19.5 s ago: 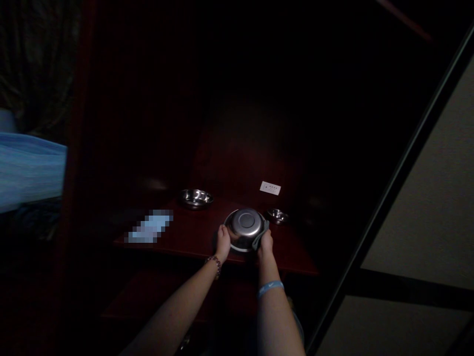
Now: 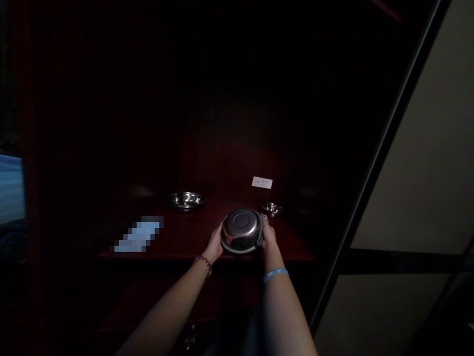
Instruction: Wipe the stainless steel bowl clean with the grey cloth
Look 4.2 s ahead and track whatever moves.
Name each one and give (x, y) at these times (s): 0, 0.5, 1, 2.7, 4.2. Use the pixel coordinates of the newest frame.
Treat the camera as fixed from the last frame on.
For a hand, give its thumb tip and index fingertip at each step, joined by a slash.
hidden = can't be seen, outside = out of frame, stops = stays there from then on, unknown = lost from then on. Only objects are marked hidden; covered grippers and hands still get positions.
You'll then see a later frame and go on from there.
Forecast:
large stainless steel bowl: (241, 230) (239, 225) (237, 231) (234, 231) (231, 230)
grey cloth: (261, 230) (256, 231) (269, 214) (254, 224) (252, 223)
left hand: (225, 223)/(228, 221) (222, 225)/(226, 221) (217, 225)/(221, 222) (216, 225)/(219, 223) (212, 227)/(217, 225)
right hand: (264, 217)/(257, 220) (261, 220)/(253, 222) (279, 213)/(274, 211) (256, 219)/(248, 224) (255, 220)/(248, 223)

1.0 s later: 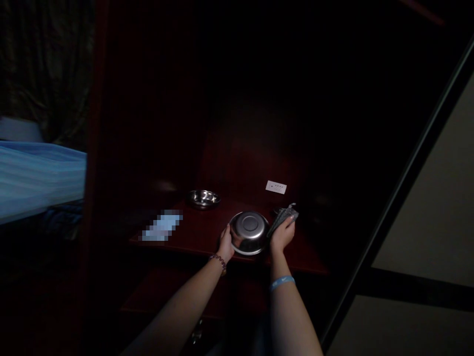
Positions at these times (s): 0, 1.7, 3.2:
grey cloth: (283, 219) (267, 228) (264, 226)
right hand: (293, 219)/(288, 216) (269, 222)/(260, 227) (267, 223)/(260, 226)

